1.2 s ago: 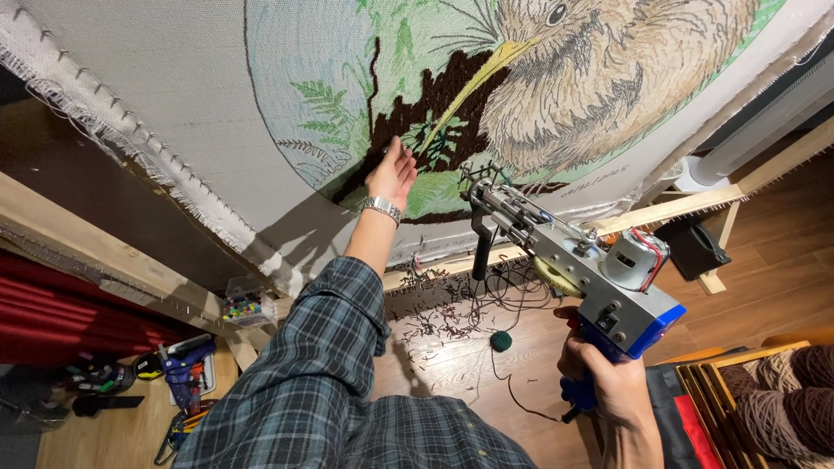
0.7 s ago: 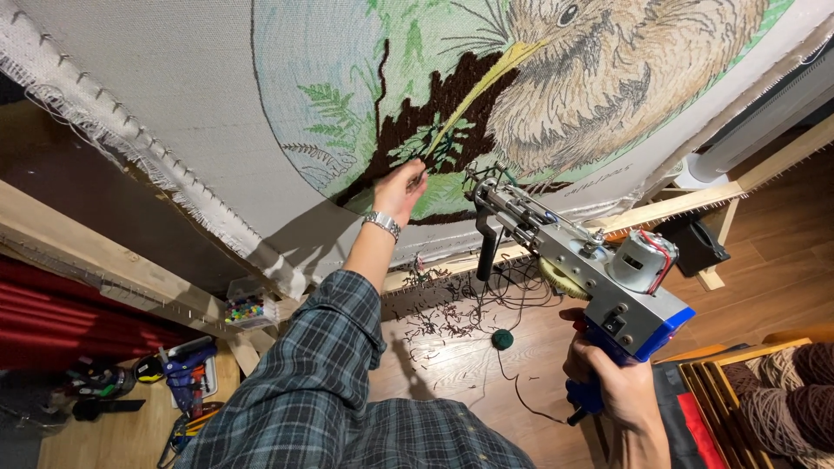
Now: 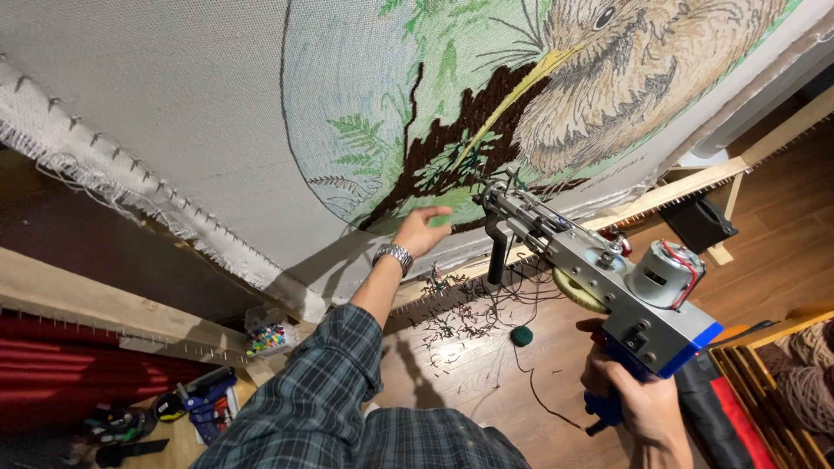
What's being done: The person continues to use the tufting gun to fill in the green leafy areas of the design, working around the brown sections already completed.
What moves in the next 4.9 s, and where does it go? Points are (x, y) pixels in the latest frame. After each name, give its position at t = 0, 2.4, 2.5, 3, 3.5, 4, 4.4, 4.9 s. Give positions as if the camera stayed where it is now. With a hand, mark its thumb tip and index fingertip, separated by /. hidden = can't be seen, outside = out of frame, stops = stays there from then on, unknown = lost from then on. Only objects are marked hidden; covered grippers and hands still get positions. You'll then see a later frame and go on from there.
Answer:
silver and blue tufting gun: (610, 289) (515, 253) (513, 259) (533, 285) (587, 298) (594, 272) (596, 264) (583, 245)
left hand: (452, 229)/(455, 211) (442, 279)/(444, 274) (444, 286)/(447, 282) (462, 314)/(470, 305) (499, 306)/(502, 288) (505, 277)/(509, 273) (513, 258)/(506, 237) (479, 232)/(478, 242)

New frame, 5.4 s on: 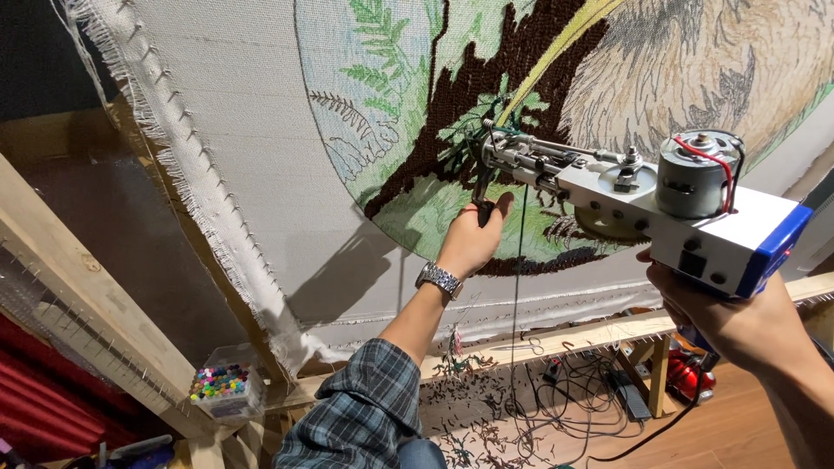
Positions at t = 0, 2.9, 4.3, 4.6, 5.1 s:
silver and blue tufting gun: (641, 208) (691, 212) (702, 224) (729, 227) (754, 237)
left hand: (499, 213)/(497, 233) (559, 211)/(567, 216) (556, 227)/(568, 228) (552, 244)/(549, 208) (449, 156)/(442, 124)

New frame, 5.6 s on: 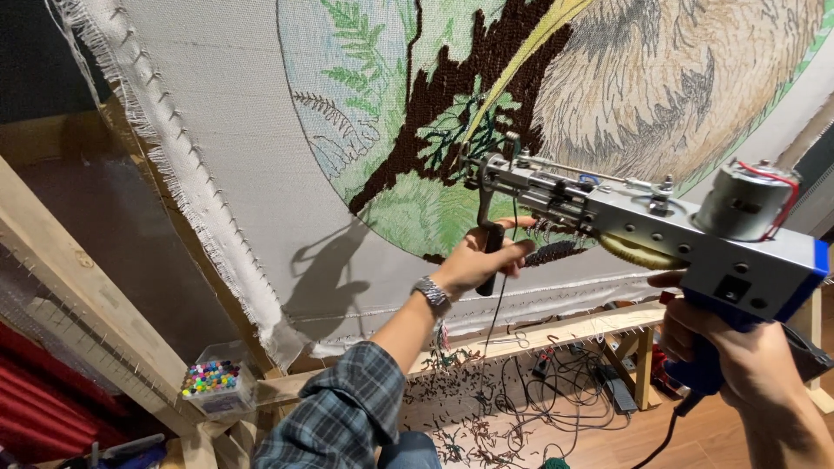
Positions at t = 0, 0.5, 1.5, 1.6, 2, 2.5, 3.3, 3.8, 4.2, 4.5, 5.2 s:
silver and blue tufting gun: (665, 238) (661, 234) (588, 243) (593, 240) (584, 227) (550, 197) (543, 187) (610, 224) (676, 239) (668, 238) (661, 233)
left hand: (519, 248)/(529, 221) (521, 240)/(534, 246) (504, 215)/(499, 208) (503, 209)/(495, 212) (502, 208)/(499, 197) (487, 191)/(487, 180) (476, 190)/(478, 175) (506, 202)/(486, 221) (541, 215)/(541, 237) (544, 218)/(538, 232) (530, 233)/(540, 235)
right hand: (670, 303)/(652, 282) (665, 302)/(643, 279) (673, 301)/(638, 248) (671, 299)/(638, 249) (659, 281)/(628, 231) (620, 230)/(593, 191) (615, 233)/(596, 190) (622, 226)/(574, 207) (686, 315)/(682, 304) (673, 316)/(657, 291) (683, 319)/(661, 287)

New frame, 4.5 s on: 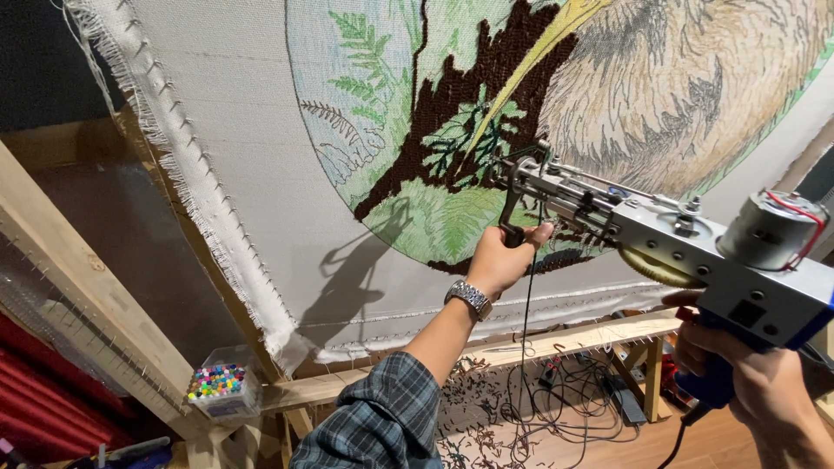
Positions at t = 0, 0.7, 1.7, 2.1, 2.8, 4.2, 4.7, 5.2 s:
silver and blue tufting gun: (678, 248) (671, 242) (604, 227) (598, 210) (552, 192) (554, 197) (554, 194) (553, 156)
left hand: (551, 227)/(545, 240) (536, 241)/(547, 244) (520, 206)/(518, 208) (511, 203)/(506, 213) (490, 184)/(483, 188) (466, 202)/(492, 185) (486, 179)/(485, 176) (494, 173)/(494, 176)
right hand: (684, 328)/(667, 302) (694, 331)/(671, 298) (632, 296)/(643, 281) (626, 282)/(635, 266) (575, 266)/(583, 231) (628, 255)/(605, 223) (628, 242)/(592, 179) (631, 197)/(618, 186)

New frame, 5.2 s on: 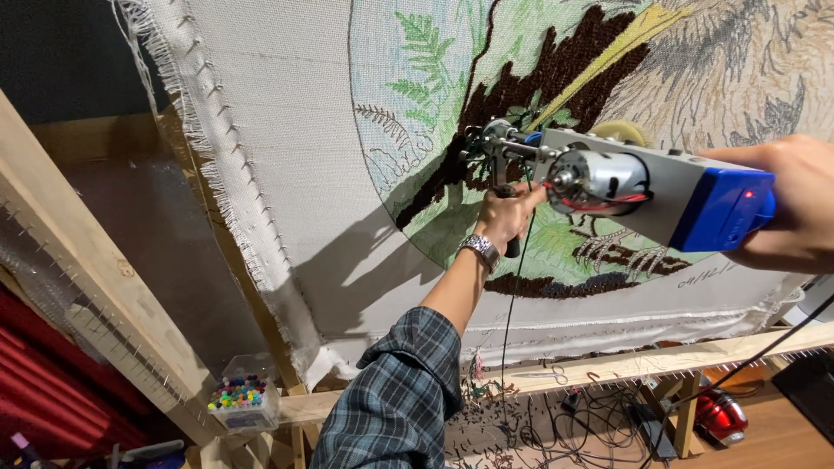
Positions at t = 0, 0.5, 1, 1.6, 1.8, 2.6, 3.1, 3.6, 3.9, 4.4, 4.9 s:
silver and blue tufting gun: (619, 176) (618, 182) (768, 241) (748, 272) (742, 277) (735, 253) (716, 239) (681, 219) (622, 209) (622, 216) (629, 214)
left hand: (545, 190)/(542, 192) (539, 191)/(538, 207) (599, 242)/(605, 256) (593, 261)/(606, 267) (585, 274)/(600, 274) (600, 230)/(583, 234) (588, 207)/(566, 246) (578, 195)/(559, 237) (546, 185)/(544, 206) (549, 176)/(529, 187) (551, 193)/(531, 195)
right hand: (721, 228)/(704, 214) (718, 233)/(682, 191) unknown

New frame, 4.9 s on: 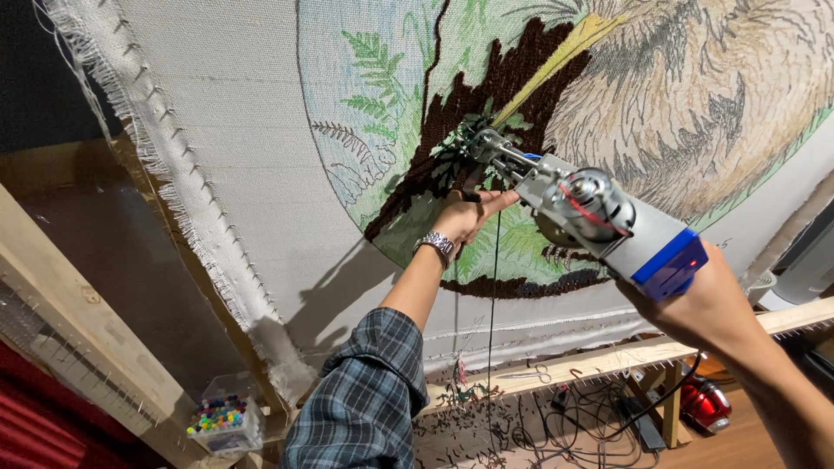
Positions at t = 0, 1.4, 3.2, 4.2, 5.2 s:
silver and blue tufting gun: (586, 215) (585, 207) (715, 214) (753, 260) (703, 269)
left hand: (514, 198)/(498, 201) (511, 186)/(511, 181) (584, 217)/(558, 244) (455, 158)/(455, 157) (558, 262)/(558, 255)
right hand: (620, 270)/(627, 229) (661, 266)/(656, 244) outside/(803, 265) (792, 382)/(749, 325) (747, 374)/(705, 318)

